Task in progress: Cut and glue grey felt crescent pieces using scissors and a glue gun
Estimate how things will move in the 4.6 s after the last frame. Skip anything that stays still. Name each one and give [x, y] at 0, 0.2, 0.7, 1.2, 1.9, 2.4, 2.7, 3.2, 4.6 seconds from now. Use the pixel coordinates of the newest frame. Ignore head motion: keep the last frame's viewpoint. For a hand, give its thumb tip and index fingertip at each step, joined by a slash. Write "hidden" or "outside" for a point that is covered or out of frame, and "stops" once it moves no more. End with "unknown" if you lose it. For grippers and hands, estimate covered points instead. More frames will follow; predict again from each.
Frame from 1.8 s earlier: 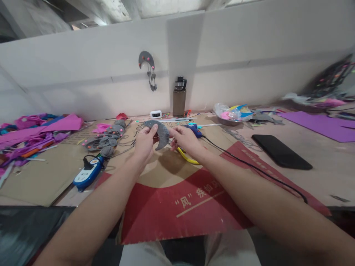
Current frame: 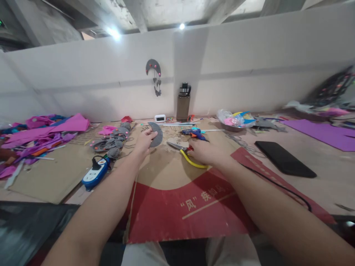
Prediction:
grey felt crescent: [158, 133] [157, 131] [170, 141] [180, 156] [181, 146] [180, 144] [179, 140] [163, 132] [157, 131]
scissors with yellow and red handles: [185, 152] [184, 152] [195, 130] [193, 132] [202, 126] [205, 127] [207, 124] [192, 132] [183, 139]
left hand: [160, 132]/[159, 130] [158, 131]/[157, 129] [172, 141]/[173, 134] [181, 157]/[186, 152] [175, 139]/[178, 134] [178, 143]/[179, 139] [178, 140]/[180, 135] [164, 131]/[163, 126] [158, 130]/[156, 120]
right hand: [188, 149]/[189, 149] [190, 156]/[189, 150] [188, 134]/[188, 127] [184, 141]/[183, 130] [192, 132]/[196, 121] [194, 128]/[199, 122] [195, 127]/[201, 120] [186, 135]/[186, 127] [188, 142]/[183, 134]

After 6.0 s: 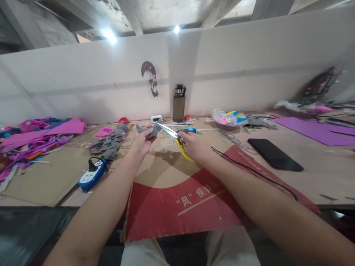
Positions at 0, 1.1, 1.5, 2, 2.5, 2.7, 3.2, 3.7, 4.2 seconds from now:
grey felt crescent: [151, 132] [153, 132] [151, 131] [154, 130] [153, 128] [153, 127] [152, 125] [158, 125] [165, 133]
left hand: [152, 130]/[150, 126] [152, 130]/[149, 127] [149, 129]/[147, 126] [152, 129]/[149, 125] [150, 128]/[148, 123] [149, 127]/[147, 122] [152, 129]/[149, 124] [161, 133]/[155, 128] [162, 131]/[161, 128]

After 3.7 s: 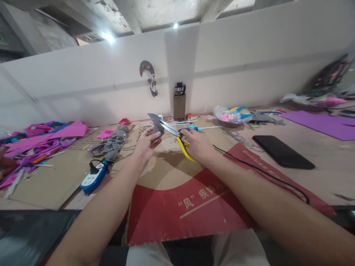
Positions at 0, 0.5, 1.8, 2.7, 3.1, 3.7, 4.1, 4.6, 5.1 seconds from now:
grey felt crescent: [158, 126] [164, 134] [155, 128] [154, 128] stops
left hand: [161, 134]/[155, 128] [161, 132]/[161, 128] [157, 131]/[151, 123] [155, 127]/[150, 124] [155, 127]/[149, 125] [153, 126]/[148, 123] stops

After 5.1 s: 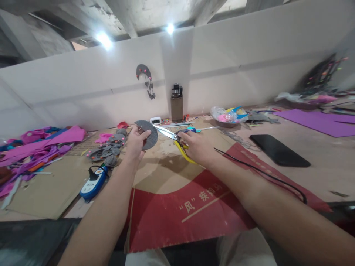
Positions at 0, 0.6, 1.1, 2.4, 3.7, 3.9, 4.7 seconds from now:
grey felt crescent: [151, 131] [154, 133] [153, 129] [154, 139] [153, 139] [154, 138] [156, 137]
scissors with yellow and red handles: [176, 139] [178, 140] [177, 137] [181, 145] stops
left hand: [152, 131]/[147, 125] [154, 131]/[150, 128] [154, 127]/[150, 125] [155, 135]/[150, 133] stops
right hand: [183, 143]/[178, 138] [184, 147]/[175, 133] [177, 138]/[176, 134] [182, 145]/[182, 142] [185, 149]/[177, 141] [182, 148]/[177, 140] [181, 150]/[177, 143]

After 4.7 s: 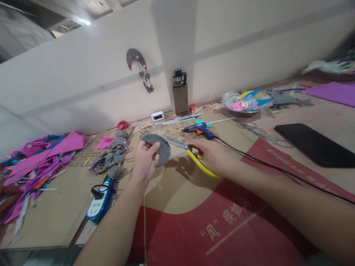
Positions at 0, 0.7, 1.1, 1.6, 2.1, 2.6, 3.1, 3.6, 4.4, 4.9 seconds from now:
grey felt crescent: [162, 145] [160, 143] [161, 144] [160, 145] [162, 144] [166, 145] [170, 151] [171, 152] [164, 147] [162, 146]
left hand: [162, 142]/[155, 138] [157, 141]/[151, 139] [157, 142]/[152, 140] [156, 142]/[150, 143] [159, 142]/[154, 141] [164, 143]/[161, 141] [169, 149]/[167, 141] [169, 149]/[168, 142] [161, 145]/[156, 142] [159, 145]/[154, 139]

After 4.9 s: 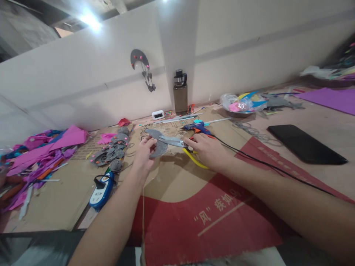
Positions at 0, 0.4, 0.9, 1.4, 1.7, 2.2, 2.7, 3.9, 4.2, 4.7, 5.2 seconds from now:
grey felt crescent: [161, 141] [161, 140] [178, 146] [178, 142] [167, 138] [170, 139] [168, 145] [146, 140] stops
scissors with yellow and red handles: [185, 146] [187, 145] [193, 139] [193, 146] [200, 135] [202, 133] [199, 138] [186, 145] stops
left hand: [158, 140]/[154, 135] [158, 141]/[154, 138] [177, 145]/[172, 140] [175, 143]/[171, 141] [168, 140]/[166, 139] [170, 145]/[168, 140] [178, 145]/[175, 139] [162, 140]/[156, 131] stops
right hand: [191, 148]/[185, 142] [190, 149]/[185, 143] [181, 147]/[185, 137] [184, 146]/[185, 148] [187, 142]/[191, 132] [189, 138]/[193, 129] [186, 143]/[190, 134] [190, 150]/[184, 139] [191, 150]/[185, 138] [191, 152]/[185, 141] [192, 151]/[185, 142]

